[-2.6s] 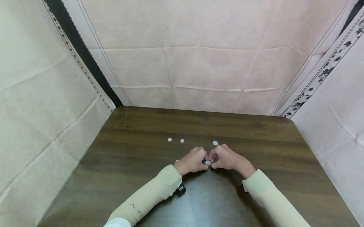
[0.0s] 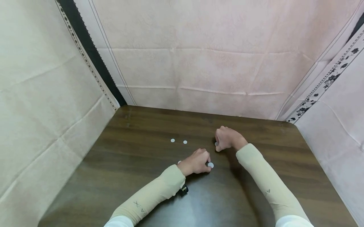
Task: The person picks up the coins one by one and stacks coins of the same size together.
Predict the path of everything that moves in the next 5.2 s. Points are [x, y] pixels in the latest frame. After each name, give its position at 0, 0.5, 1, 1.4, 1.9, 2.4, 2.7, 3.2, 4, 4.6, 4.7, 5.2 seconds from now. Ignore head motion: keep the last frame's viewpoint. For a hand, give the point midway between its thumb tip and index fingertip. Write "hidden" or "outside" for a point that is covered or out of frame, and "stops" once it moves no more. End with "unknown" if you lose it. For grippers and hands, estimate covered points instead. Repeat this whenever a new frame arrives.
large silver coin: [216, 144] [217, 145] [217, 150] [216, 155] [214, 161] [212, 163] stops
right hand: [219, 145] [220, 147] [220, 150] [217, 157] [216, 163] [214, 166] stops

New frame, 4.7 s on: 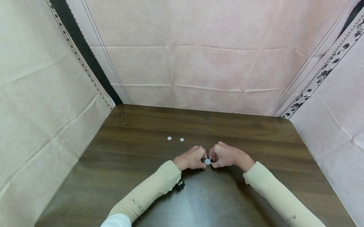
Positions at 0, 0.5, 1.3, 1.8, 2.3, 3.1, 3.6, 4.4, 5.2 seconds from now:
left hand: [204, 164] [204, 163] [203, 164] [203, 164] [203, 163] [180, 141] [170, 138] [169, 139] [168, 141]

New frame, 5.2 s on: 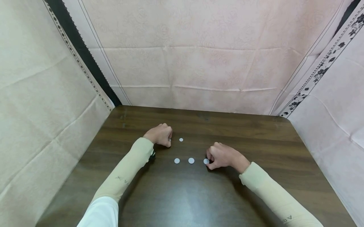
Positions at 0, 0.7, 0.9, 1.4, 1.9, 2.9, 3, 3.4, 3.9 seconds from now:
small silver coin: [167, 142] [165, 146] [163, 148] [162, 155] [163, 160] stops
left hand: [167, 141] [163, 147] [162, 149] [160, 155] [162, 161] stops
right hand: [208, 164] [208, 164] [208, 163] [208, 164] [208, 164] [208, 161] [207, 158] [194, 148] [182, 141]

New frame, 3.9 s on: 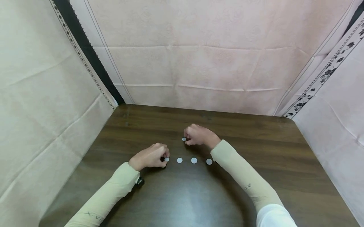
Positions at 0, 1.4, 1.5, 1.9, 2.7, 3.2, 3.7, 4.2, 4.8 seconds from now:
small silver coin: [184, 139] [183, 139] [183, 140] [182, 141] [181, 145] [176, 152] [171, 157] [168, 158] [167, 159]
right hand: [185, 141] [186, 141] [186, 141] [186, 141] [181, 147] [176, 154] [171, 159] stops

